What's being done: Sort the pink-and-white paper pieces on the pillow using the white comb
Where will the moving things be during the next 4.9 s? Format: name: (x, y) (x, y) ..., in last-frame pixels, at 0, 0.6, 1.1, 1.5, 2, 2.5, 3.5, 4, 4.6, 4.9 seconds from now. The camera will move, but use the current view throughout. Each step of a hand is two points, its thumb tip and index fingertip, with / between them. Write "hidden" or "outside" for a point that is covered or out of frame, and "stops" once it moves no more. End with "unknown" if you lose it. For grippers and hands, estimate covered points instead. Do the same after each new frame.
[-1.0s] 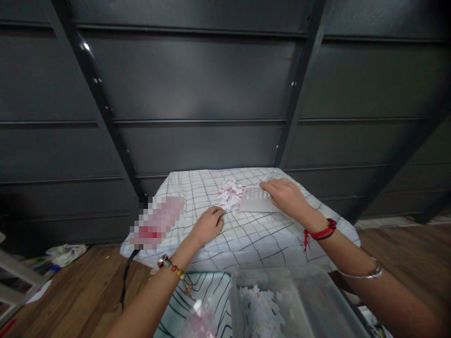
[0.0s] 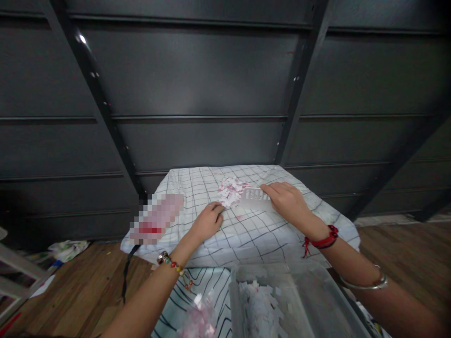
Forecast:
white slotted plastic comb: (259, 199) (250, 196) (247, 199) (253, 204) (254, 197) (258, 197) (243, 211) (232, 227) (250, 201) (254, 198)
left hand: (221, 215)/(227, 209) (220, 215)/(226, 211) (219, 215)/(226, 211) (219, 216)/(226, 212) (219, 216)/(225, 212) (219, 216)/(226, 211) (219, 222)/(218, 208) (201, 235)/(206, 222) (205, 226)/(208, 223) (219, 216)/(220, 204)
right hand: (273, 191)/(261, 189) (264, 189)/(254, 187) (260, 191)/(249, 193) (268, 193)/(256, 195) (269, 188)/(257, 189) (276, 189)/(264, 188) (258, 204)/(249, 203) (251, 220)/(242, 222) (263, 192)/(255, 190) (268, 189)/(261, 187)

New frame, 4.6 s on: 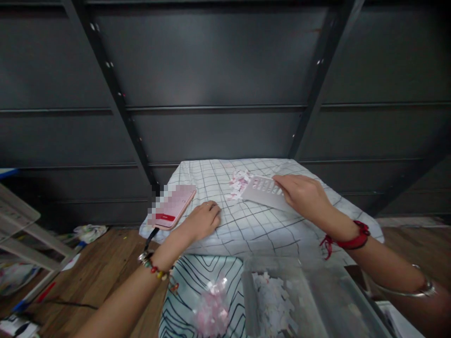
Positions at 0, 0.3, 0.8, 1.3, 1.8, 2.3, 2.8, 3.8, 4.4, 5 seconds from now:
white slotted plastic comb: (266, 192) (269, 190) (275, 186) (280, 186) (265, 172) (258, 158) hidden hidden (240, 176) (266, 189)
pile of pink-and-white paper pieces: (240, 186) (241, 184) (244, 184) (245, 183) (246, 182) (247, 182) hidden hidden (242, 195) (244, 196)
left hand: (218, 216)/(221, 214) (232, 207)/(233, 196) (233, 210)/(232, 198) (236, 215)/(232, 198) (235, 215)/(231, 196) (236, 215)/(230, 195) (236, 216)/(227, 191) (234, 217)/(225, 188) stops
right hand: (281, 184)/(272, 181) (286, 181)/(277, 179) (291, 178)/(280, 174) (294, 177)/(290, 178) (277, 166)/(272, 162) (260, 162)/(263, 156) unknown

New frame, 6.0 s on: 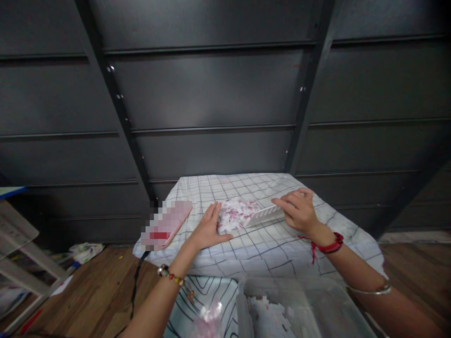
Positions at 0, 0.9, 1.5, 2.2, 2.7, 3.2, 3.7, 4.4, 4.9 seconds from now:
white slotted plastic comb: (266, 217) (261, 219) (256, 216) (263, 218) (254, 222) (258, 218) (265, 223) (267, 230) (277, 231)
right hand: (286, 205)/(272, 203) (280, 207)/(265, 205) (279, 206)/(261, 204) (287, 209)/(267, 207) (281, 210)/(262, 209) (283, 209)/(265, 206) (291, 213)/(274, 211) (290, 217)/(274, 217) (301, 219)/(284, 217)

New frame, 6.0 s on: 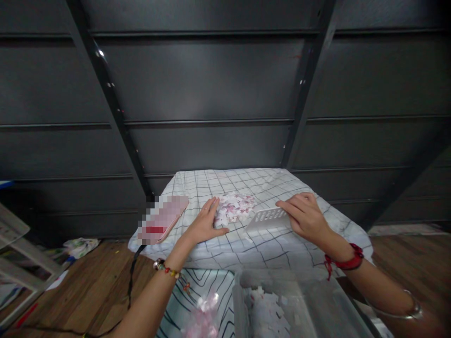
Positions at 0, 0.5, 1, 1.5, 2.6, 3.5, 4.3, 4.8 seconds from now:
white slotted plastic comb: (268, 220) (262, 216) (240, 210) (234, 212) (240, 217) (256, 224) (268, 227) (270, 225)
pile of pink-and-white paper pieces: (234, 209) (233, 210) (222, 208) (219, 207) (223, 208) (234, 207) stops
left hand: (227, 231)/(219, 200) (227, 231)/(221, 200) (205, 214)/(204, 193) (207, 215)/(209, 208) (201, 224)/(202, 215) (202, 224)/(204, 215) (226, 232)/(228, 210) (227, 237)/(226, 213)
right hand: (292, 211)/(275, 207) (286, 207)/(269, 202) (257, 199)/(244, 197) (253, 201)/(240, 198) (260, 205)/(247, 202) (269, 201)/(259, 207) (287, 210)/(271, 211) (289, 206)/(274, 208)

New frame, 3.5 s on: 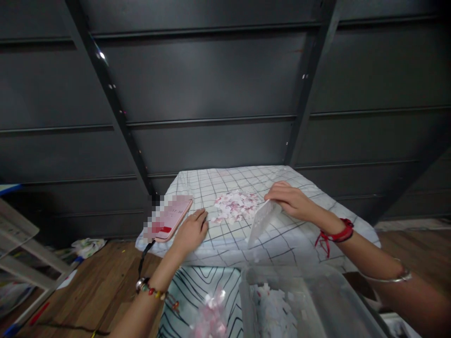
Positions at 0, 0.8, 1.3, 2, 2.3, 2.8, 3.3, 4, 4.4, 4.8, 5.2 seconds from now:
white slotted plastic comb: (261, 221) (274, 224) (276, 221) (278, 203) (279, 206) (278, 206) (260, 223) (251, 235) (259, 209) (253, 211) (256, 215)
left hand: (206, 222)/(208, 213) (231, 229)/(232, 208) (233, 234)/(230, 211) (233, 229)/(229, 205) (234, 229)/(230, 204) (234, 229)/(229, 204) (209, 225)/(204, 206) (209, 226)/(204, 208) (209, 225)/(203, 209) (209, 225)/(204, 207) (217, 222)/(209, 205)
right hand: (273, 198)/(264, 204) (292, 206)/(276, 208) (294, 203)/(279, 205) (298, 193)/(284, 189) (300, 195)/(284, 193) (302, 197)/(287, 194) (287, 220)/(273, 215) (277, 229)/(264, 227) (281, 202)/(268, 198) (275, 202)/(261, 198) (276, 203)/(261, 200)

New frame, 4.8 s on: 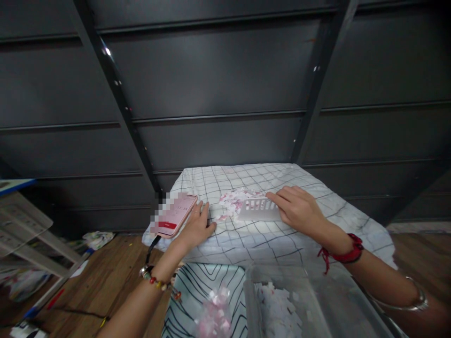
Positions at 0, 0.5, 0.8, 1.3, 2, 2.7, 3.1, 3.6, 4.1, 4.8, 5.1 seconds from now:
white slotted plastic comb: (259, 209) (262, 214) (249, 217) (277, 209) (287, 203) (301, 213) (277, 218) (254, 212) (258, 217) (257, 213) (253, 221)
pile of pink-and-white paper pieces: (235, 203) (235, 203) (236, 202) (243, 201) (246, 202) (246, 202) (246, 202) (235, 202) (237, 202) stops
left hand: (214, 222)/(208, 204) (221, 219)/(214, 202) (222, 220)/(216, 203) (237, 226)/(231, 203) (243, 223)/(237, 200) (243, 223)/(236, 200) (234, 216)/(231, 198) (212, 217)/(209, 201) stops
right hand: (282, 201)/(267, 197) (284, 202)/(267, 199) (272, 204)/(257, 204) (299, 195)/(283, 195) (312, 195)/(296, 191) (327, 204)/(308, 200) (304, 209)/(285, 205) (276, 200)/(259, 196) (280, 206)/(262, 202) (279, 206)/(263, 201) (274, 212)/(261, 209)

